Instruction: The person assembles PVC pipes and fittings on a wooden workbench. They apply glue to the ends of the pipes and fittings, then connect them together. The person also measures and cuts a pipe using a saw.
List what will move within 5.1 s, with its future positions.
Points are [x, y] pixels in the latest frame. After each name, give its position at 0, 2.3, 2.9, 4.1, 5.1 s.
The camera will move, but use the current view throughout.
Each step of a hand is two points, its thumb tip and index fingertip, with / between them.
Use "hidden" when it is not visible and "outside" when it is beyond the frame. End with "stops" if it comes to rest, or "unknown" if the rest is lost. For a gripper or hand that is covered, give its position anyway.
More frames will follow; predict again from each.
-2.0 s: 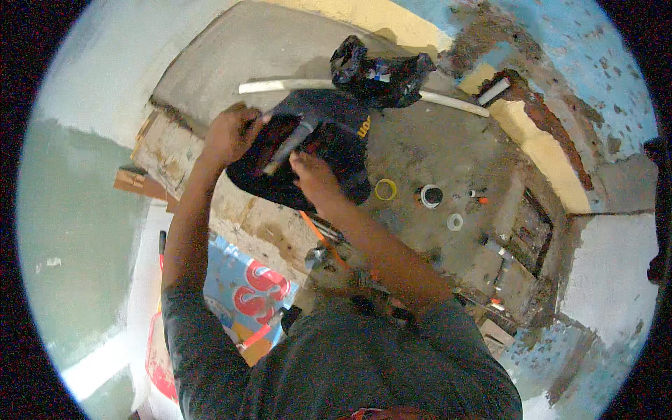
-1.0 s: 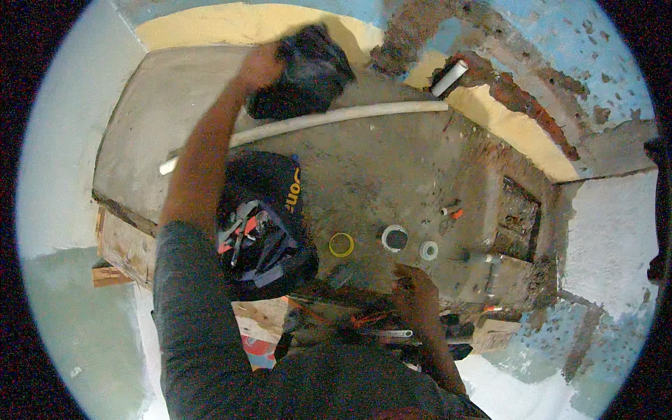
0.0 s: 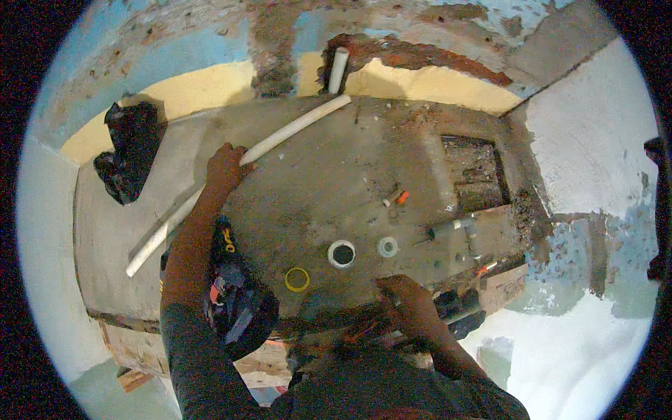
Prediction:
long white PVC pipe: [242, 161] [154, 220] [276, 270] [425, 321] [152, 364]
right hand: [382, 297]/[381, 281] [432, 282]/[431, 244] [417, 277]/[421, 245] [453, 248]/[449, 232] [297, 412]/[267, 383]

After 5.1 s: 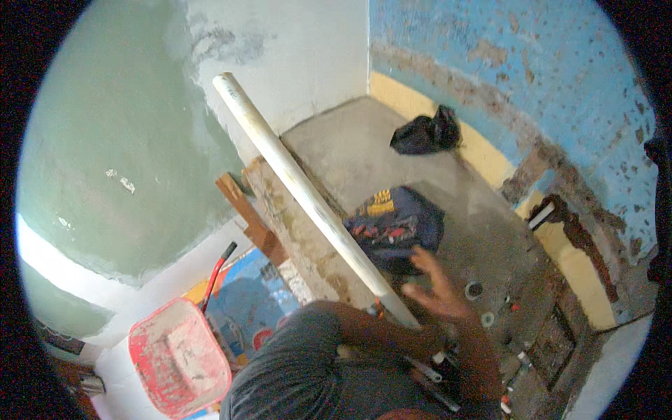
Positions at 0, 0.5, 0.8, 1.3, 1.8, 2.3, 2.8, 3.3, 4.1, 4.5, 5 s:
long white PVC pipe: [310, 199] [343, 210] [350, 323] [451, 349] [595, 279] hidden [442, 361] [384, 344] [296, 340] [253, 373] [251, 370]
orange hacksaw blade: [380, 316] [380, 316] [380, 316] [380, 316] [380, 316] [380, 316] [380, 316] [380, 316] [380, 316] [380, 316] [378, 296]
left hand: [439, 360]/[445, 350] [409, 407]/[416, 406] [265, 300]/[252, 265] outside unknown
right hand: [412, 285]/[414, 261] [415, 316]/[417, 304] [440, 381]/[453, 359] [519, 357]/[535, 346] [503, 307]/[529, 283] [380, 364]/[422, 334] [462, 388]/[480, 376] outside/[423, 418] [412, 393]/[417, 386] [395, 340]/[398, 338] [390, 322]/[400, 317]

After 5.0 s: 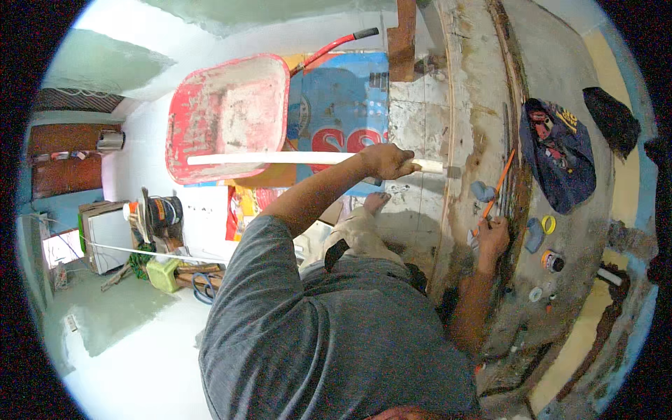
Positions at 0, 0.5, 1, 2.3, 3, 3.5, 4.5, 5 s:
long white PVC pipe: [315, 159] [345, 153] [299, 151] hidden [544, 332] [548, 300] [533, 209] [516, 205]
orange hacksaw blade: [499, 185] [501, 185] [510, 189] [548, 276] [425, 413] [391, 406] [479, 381] [509, 375]
left hand: [416, 170]/[407, 159] [415, 161]/[409, 154] [370, 160]/[369, 152] unknown
right hand: [481, 217]/[489, 220] [480, 225]/[492, 227] [490, 228]/[494, 227] [500, 294]/[496, 290] [401, 382]/[403, 374] [364, 377]/[368, 370] [442, 367]/[434, 358] [478, 362]/[469, 368]

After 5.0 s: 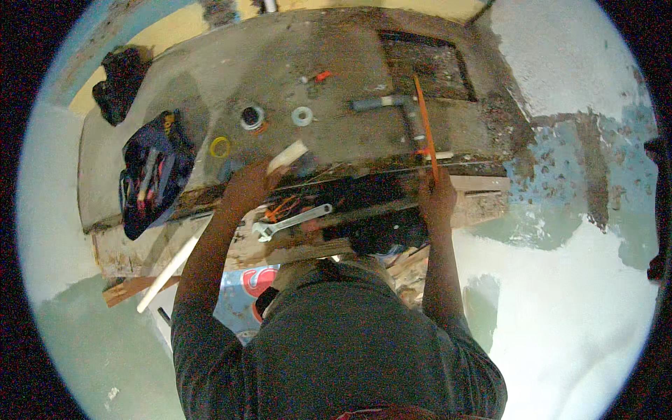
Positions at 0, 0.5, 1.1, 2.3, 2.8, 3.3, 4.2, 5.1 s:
long white PVC pipe: [210, 226] [222, 211] [271, 156] [281, 85] [292, 60] [301, 63] [289, 68] [278, 74]
orange hacksaw blade: [426, 126] [405, 96] [479, 109] [474, 181] [467, 143] [452, 110] [443, 87] [457, 99]
gray elbow pipe assembly with orange tap: [401, 102] [397, 100] [471, 118] stops
left hand: [283, 170]/[269, 160] [281, 162]/[266, 154] [372, 118]/[348, 110] [393, 88]/[379, 79] [381, 67]/[373, 53] [376, 67]/[364, 55] [400, 62]/[391, 57] [254, 81]/[256, 70]
right hand: [418, 171]/[431, 174] [403, 132]/[419, 129] [471, 143]/[482, 151] [458, 216]/[451, 216] [460, 183]/[454, 185] [443, 152]/[439, 153] [436, 124]/[438, 121] [449, 137]/[450, 139]

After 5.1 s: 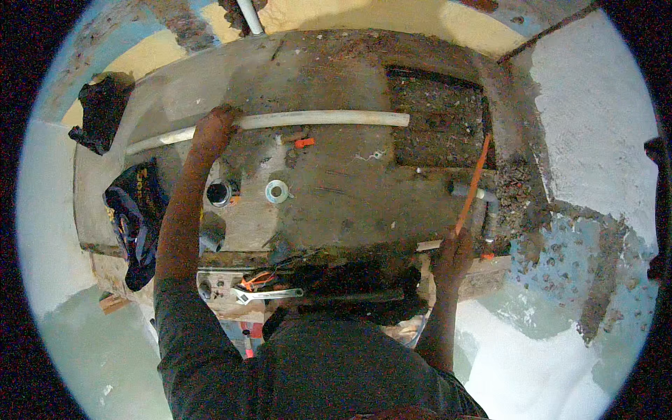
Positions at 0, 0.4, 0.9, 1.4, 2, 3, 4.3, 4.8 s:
long white PVC pipe: [262, 121] [267, 126] [257, 127] [128, 43] [249, 115] [277, 105] [292, 126] [291, 127]
orange hacksaw blade: [474, 185] [470, 190] [474, 193] [461, 186] [448, 185] [432, 182] [399, 113] [395, 104]
left hand: [234, 130]/[238, 115] [240, 140]/[240, 117] [250, 130]/[253, 119] unknown
right hand: [452, 235]/[453, 234] [449, 241]/[448, 242] [450, 242]/[457, 235] [443, 236]/[445, 229] [433, 238]/[435, 231] [423, 235]/[422, 227] [396, 157]/[401, 154] [396, 149]/[397, 147]

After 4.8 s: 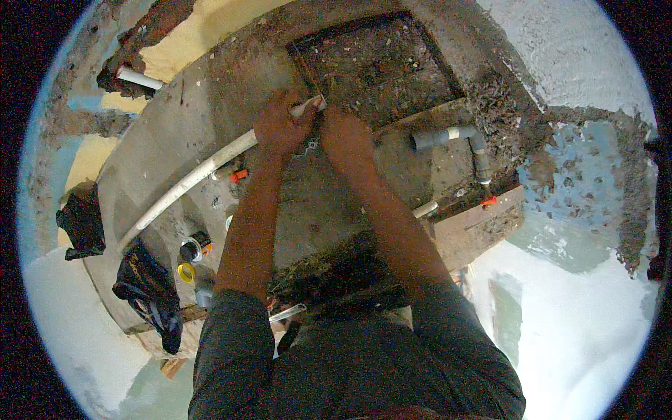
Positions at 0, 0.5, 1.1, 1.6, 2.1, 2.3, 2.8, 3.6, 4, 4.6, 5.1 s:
orange hacksaw blade: [309, 79] [311, 80] [328, 102] [323, 94] [317, 80] [331, 100] [322, 87] [310, 80] stops
left hand: [316, 103]/[300, 96] [309, 98]/[298, 99] stops
right hand: [331, 125]/[334, 121] [335, 126]/[337, 118] [344, 143]/[346, 132] [343, 138]/[344, 127] [342, 131]/[344, 121] [350, 145]/[352, 135] [343, 132]/[345, 123] [339, 127]/[342, 119] [338, 123]/[340, 117] [340, 124]/[343, 117] [345, 124]/[347, 119]

